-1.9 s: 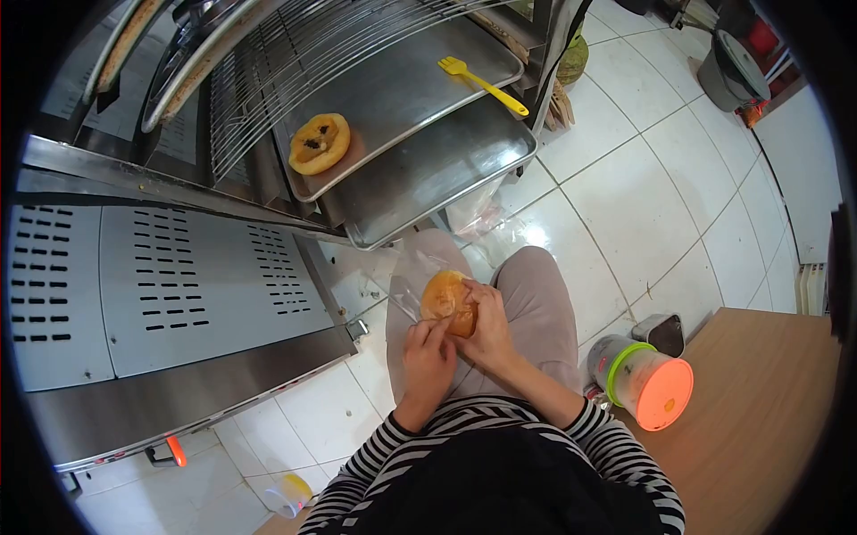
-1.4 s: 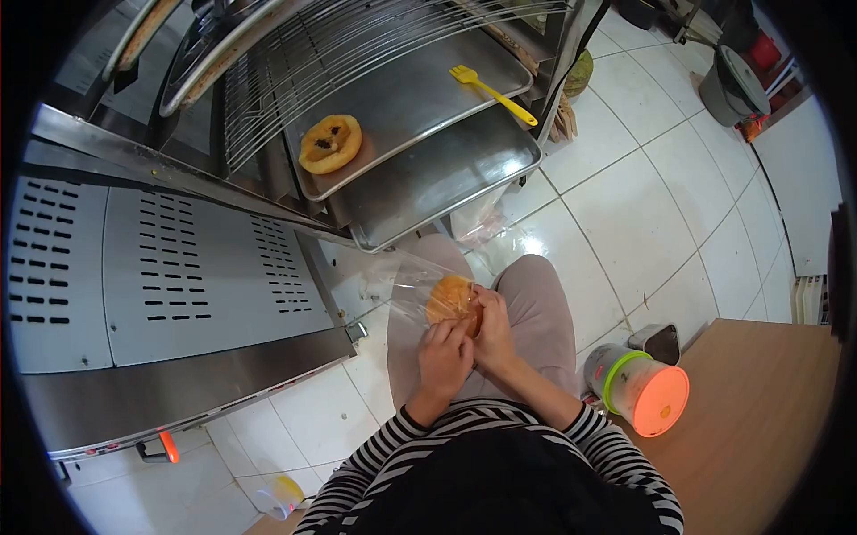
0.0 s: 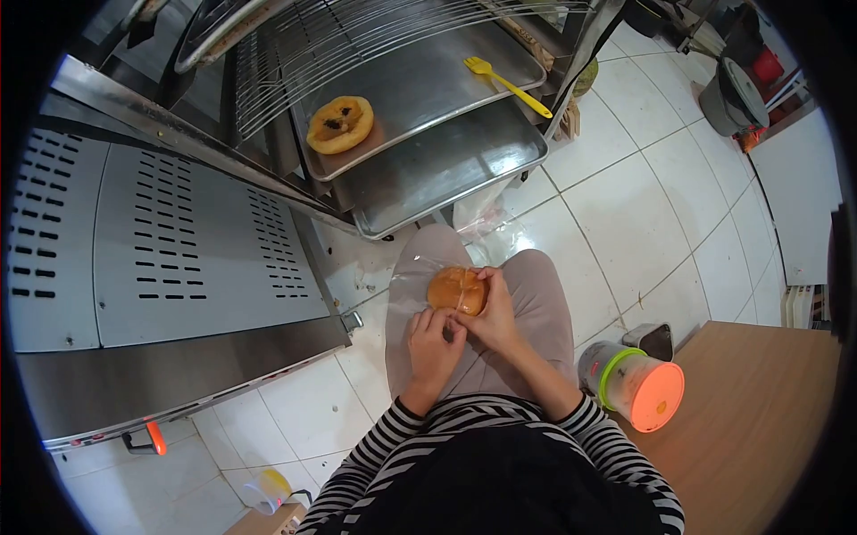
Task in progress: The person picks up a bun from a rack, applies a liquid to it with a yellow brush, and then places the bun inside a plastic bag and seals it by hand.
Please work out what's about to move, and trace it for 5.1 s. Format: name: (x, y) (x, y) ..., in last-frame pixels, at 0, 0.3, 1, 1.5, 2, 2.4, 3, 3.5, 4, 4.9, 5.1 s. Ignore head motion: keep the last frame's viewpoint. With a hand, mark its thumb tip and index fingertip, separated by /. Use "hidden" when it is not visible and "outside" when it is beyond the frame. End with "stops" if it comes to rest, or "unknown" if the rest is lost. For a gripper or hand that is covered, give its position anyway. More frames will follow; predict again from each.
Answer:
golden round bun: (455, 292) (448, 299) (447, 301) (434, 290) (431, 283) (442, 295) (448, 303) (446, 317) (428, 287) (445, 251) (459, 230)
clear plastic bag: (437, 285) (433, 296) (432, 301) (430, 282) (434, 272) (447, 286) (466, 296) (475, 305) (446, 263) (459, 239) (462, 232)
left hand: (454, 319)/(452, 313) (462, 300)/(459, 297) (454, 299)/(448, 292) (423, 291)/(426, 288) (419, 291)/(419, 286) (378, 288)/(411, 262) (415, 332)/(419, 262) (380, 299)/(404, 260) (370, 291)/(380, 260) (409, 235)/(430, 219) (429, 198)/(448, 194)
right hand: (456, 306)/(480, 273) (451, 315)/(462, 280) (456, 323)/(459, 280) (441, 317)/(446, 283) (443, 292)/(443, 268) (464, 245)/(457, 245) (501, 288)/(494, 257) (523, 322)/(504, 297) (494, 264)/(488, 262) (487, 283)/(485, 243) (523, 219)/(504, 207)

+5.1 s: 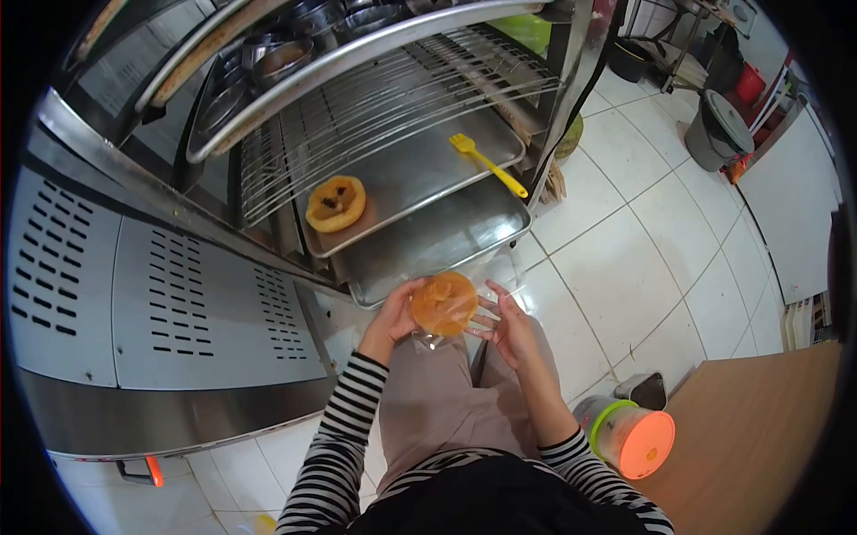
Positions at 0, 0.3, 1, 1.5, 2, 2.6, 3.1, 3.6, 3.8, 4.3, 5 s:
golden round bun: (445, 304) (444, 246) (456, 232) stops
clear plastic bag: (449, 305) (451, 257) (456, 231) (456, 231) (456, 231) (456, 231) (456, 231) (456, 231) (456, 231) hidden hidden
golden bun with dark filling: (336, 203) (336, 203) (335, 200) (345, 196) (355, 201) (372, 188) (357, 192) (336, 177) (340, 186) (346, 196) (346, 196)
yellow pastry brush: (489, 165) (489, 165) (483, 160) (491, 158) (626, 282) hidden hidden hidden hidden hidden hidden
left hand: (417, 274)/(435, 270) (435, 217)/(436, 219) (378, 212)/(343, 169) (367, 211)/(327, 158) (375, 207)/(356, 177) (383, 198)/(375, 173) (372, 184)/(360, 147) (347, 182)/(332, 151) (358, 194)/(352, 167) (462, 431)/(488, 335) unknown
right hand: (502, 293)/(486, 281) (488, 259)/(476, 247) (495, 172)/(514, 150) (516, 181)/(524, 173) (663, 319)/(653, 319) unknown

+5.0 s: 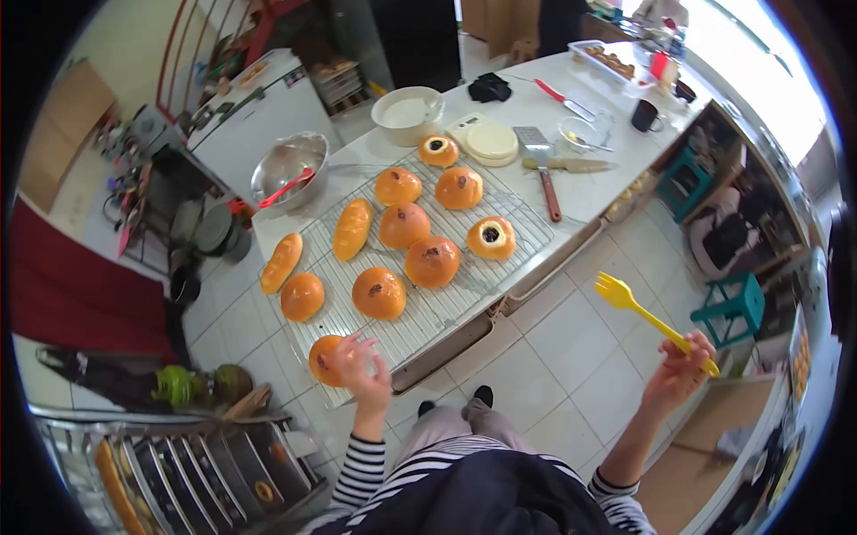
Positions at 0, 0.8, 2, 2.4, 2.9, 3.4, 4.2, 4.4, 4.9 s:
yellow pastry brush: (653, 321) (639, 117) (592, 109) (585, 109) (586, 110) (587, 120) (452, 230) (337, 448) (222, 457)
left hand: (371, 351)/(370, 340) (609, 159)/(610, 138) (600, 148)/(598, 142) (601, 147)/(598, 142) (600, 147)/(597, 143) (598, 160)/(595, 143) (419, 466)/(394, 469) (399, 522)/(386, 532) (316, 526)/outside
right hand: (704, 354)/(692, 341) (650, 117)/(645, 118) (590, 109)/(588, 106) (587, 108)/(586, 108) (587, 106)/(586, 106) (602, 106)/(600, 108) (492, 183)/(472, 193) (321, 397)/(321, 405) (210, 438)/(216, 442)

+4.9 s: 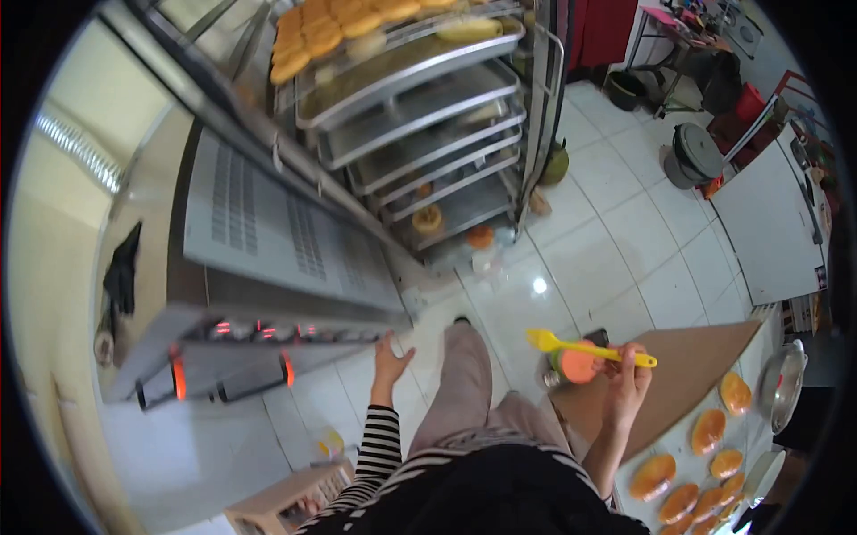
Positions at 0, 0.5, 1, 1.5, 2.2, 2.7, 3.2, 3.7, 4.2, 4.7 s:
golden bun with dark filling: (427, 218) (427, 218) (427, 212) (495, 256) (498, 268) (498, 266) (492, 259) (491, 256) (488, 264) (486, 265)
yellow pastry brush: (592, 349) (548, 265) (550, 260) (525, 266) (525, 271) (537, 263) (530, 274) (515, 288) (528, 274) (525, 271)
left hand: (414, 352)/(389, 332) (441, 228)/(416, 211) (438, 217)/(427, 200) (478, 250)/(502, 248) (483, 264)/(502, 262) (485, 262)/(505, 257) (479, 252)/(496, 247) (478, 251)/(494, 245) (473, 257)/(494, 249) (471, 257)/(493, 253)
right hand: (632, 347)/(620, 348) (569, 260)/(564, 262) (567, 259)/(563, 260) (544, 261)/(539, 262) (542, 261)/(537, 261) (543, 265)/(541, 267) (535, 277)/(534, 277) (525, 286)/(523, 286) (547, 272)/(542, 272) (535, 272)/(534, 272)

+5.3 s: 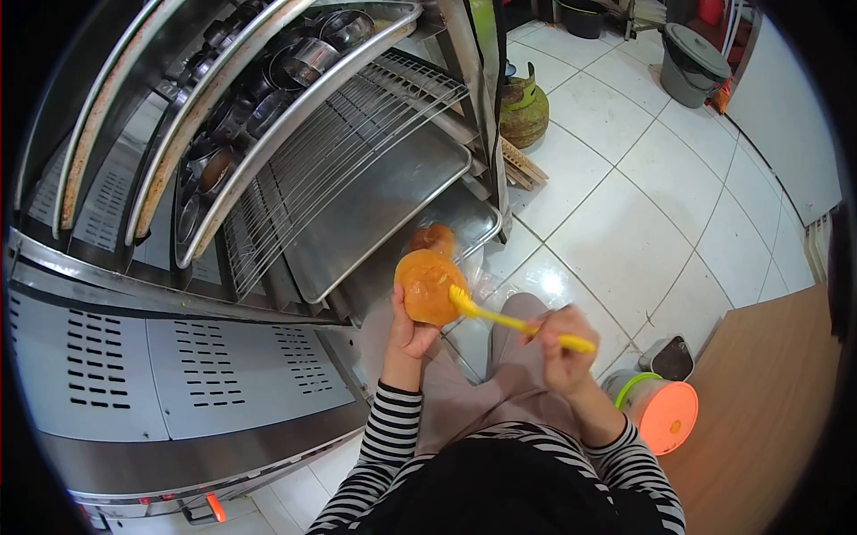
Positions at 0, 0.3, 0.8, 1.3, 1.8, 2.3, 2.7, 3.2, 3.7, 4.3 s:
golden bun with dark filling: (430, 288) (434, 293) (441, 301) (440, 317) (385, 271) (343, 198) (347, 206) (352, 215) stops
yellow pastry brush: (520, 325) (529, 306) (522, 292) (532, 257) (520, 297) (430, 190) (438, 187) stops
pack of clear plastic bags: hidden hidden hidden hidden hidden hidden hidden (459, 285) (463, 277) (524, 311)
right hand: (547, 327)/(539, 325) (558, 304)/(547, 304) (588, 271)/(569, 272) (578, 241)/(561, 244) (572, 278)/(559, 277) (433, 189)/(448, 181) unknown

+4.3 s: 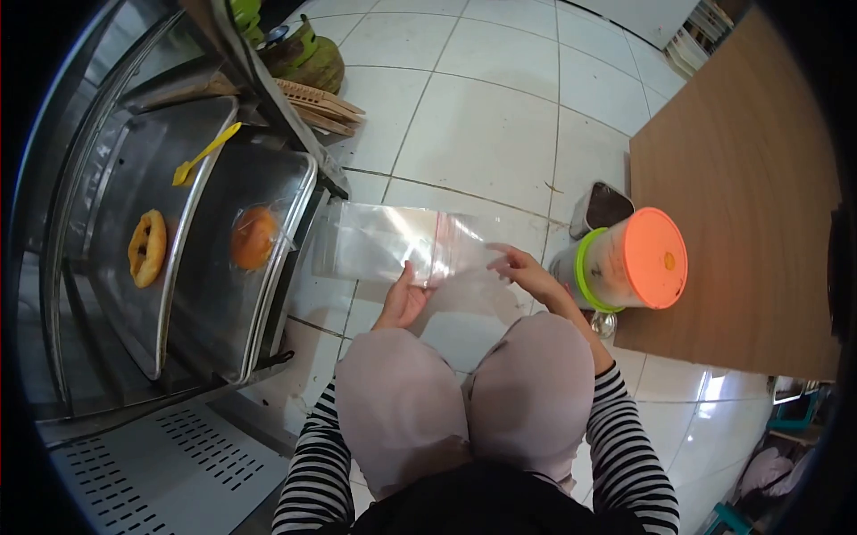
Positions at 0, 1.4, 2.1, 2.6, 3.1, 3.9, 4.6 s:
pack of clear plastic bags: (398, 246) (435, 244) stops
clear plastic bag: (475, 261) (467, 289) (469, 276) (503, 228) (441, 187) (418, 188) (425, 184)
left hand: (410, 261)/(429, 259) (400, 505)/(389, 499) (364, 464)/(354, 452) (460, 233)/(446, 168) (415, 186)/(417, 188) (399, 159)/(414, 163) (390, 159)/(363, 142)
right hand: (493, 271)/(487, 254) (476, 278)/(473, 278) (496, 262)/(487, 259) (536, 188)/(538, 181) (463, 190)/(464, 165) (437, 178)/(433, 143) (456, 183)/(459, 170)

